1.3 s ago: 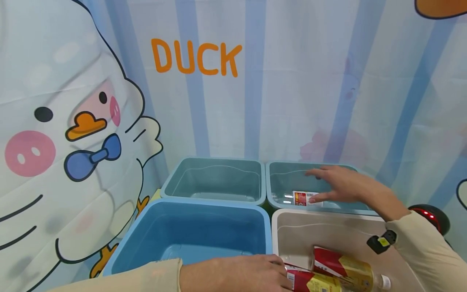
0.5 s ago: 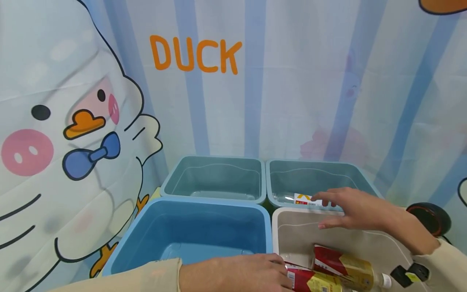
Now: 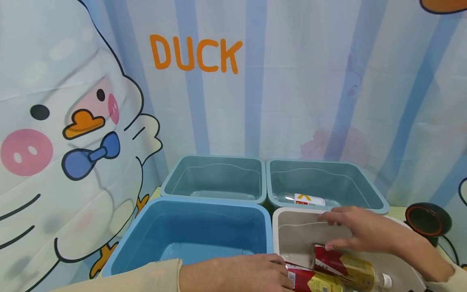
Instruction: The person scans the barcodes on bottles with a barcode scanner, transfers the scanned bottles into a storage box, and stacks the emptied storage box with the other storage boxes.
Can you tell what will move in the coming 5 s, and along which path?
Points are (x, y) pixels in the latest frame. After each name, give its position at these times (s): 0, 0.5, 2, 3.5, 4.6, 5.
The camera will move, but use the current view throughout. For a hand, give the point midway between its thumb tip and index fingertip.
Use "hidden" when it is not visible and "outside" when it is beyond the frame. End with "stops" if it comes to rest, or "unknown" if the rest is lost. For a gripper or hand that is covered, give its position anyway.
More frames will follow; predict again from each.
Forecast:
tea bottle with red and yellow-green label: (316, 281) (316, 281) (315, 281) (325, 247) (338, 235) (339, 228)
right hand: (313, 229) (317, 247) (306, 274) (314, 239) (334, 220) (337, 212)

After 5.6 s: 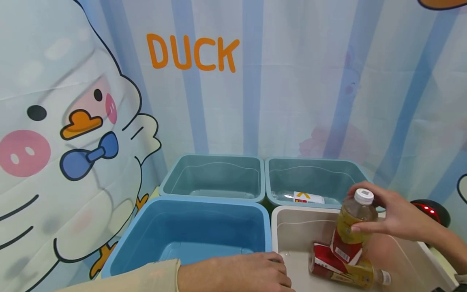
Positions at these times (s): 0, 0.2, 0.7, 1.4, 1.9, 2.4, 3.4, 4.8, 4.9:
tea bottle with red and yellow-green label: (352, 229) (360, 228) (377, 221) (374, 212) (386, 214) (397, 202) (427, 189) (432, 184) (431, 185)
right hand: (339, 205) (342, 202) (350, 194) (356, 189) (358, 184) (374, 174) (405, 158) (421, 159) (421, 160)

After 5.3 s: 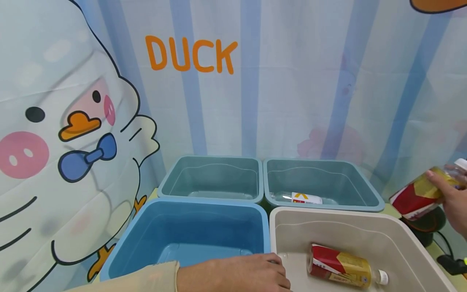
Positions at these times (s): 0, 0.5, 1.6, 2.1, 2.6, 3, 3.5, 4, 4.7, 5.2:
tea bottle with red and yellow-green label: (426, 192) (424, 200) (429, 190) (424, 180) (396, 167) (358, 160) (312, 159) (274, 165) (236, 173) (230, 180)
right hand: (416, 168) (414, 174) (418, 163) (413, 153) (378, 144) (339, 141) (288, 145) (250, 155) (215, 169) (210, 176)

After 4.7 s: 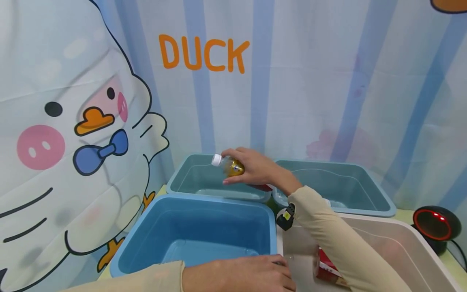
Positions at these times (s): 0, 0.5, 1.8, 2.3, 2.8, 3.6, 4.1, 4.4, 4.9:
tea bottle with red and yellow-green label: (244, 173) (237, 180) (228, 191) stops
tea bottle with red and gold label: (333, 272) (333, 272) (333, 272) (333, 272) (333, 272) (333, 272) (333, 272) (333, 272) (353, 272)
right hand: (223, 168) (217, 175) (234, 167) (256, 173) (277, 183) (305, 224) (317, 247) (325, 256) (334, 261)

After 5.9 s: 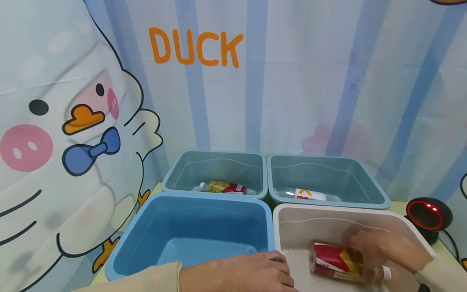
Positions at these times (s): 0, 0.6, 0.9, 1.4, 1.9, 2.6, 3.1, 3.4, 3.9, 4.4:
tea bottle with red and gold label: (347, 264) (343, 265) (338, 260) (333, 256) (335, 257) (339, 252) (337, 238) (342, 228) (359, 216) (366, 205)
right hand: (344, 259) (340, 254) (337, 247) (331, 237) (325, 230) (326, 227) (333, 216) (333, 207) (339, 191) (344, 179)

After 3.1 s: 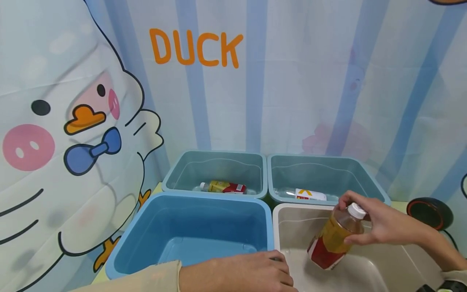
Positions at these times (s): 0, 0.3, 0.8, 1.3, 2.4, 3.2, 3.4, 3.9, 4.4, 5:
tea bottle with red and gold label: (336, 238) (341, 228) (358, 216) (365, 205) (381, 173) (398, 163) (397, 161) (404, 156) (408, 153) (420, 160)
right hand: (332, 216) (333, 207) (339, 191) (344, 179) (362, 153) (380, 138) (383, 135) (391, 131) (398, 129) (408, 134)

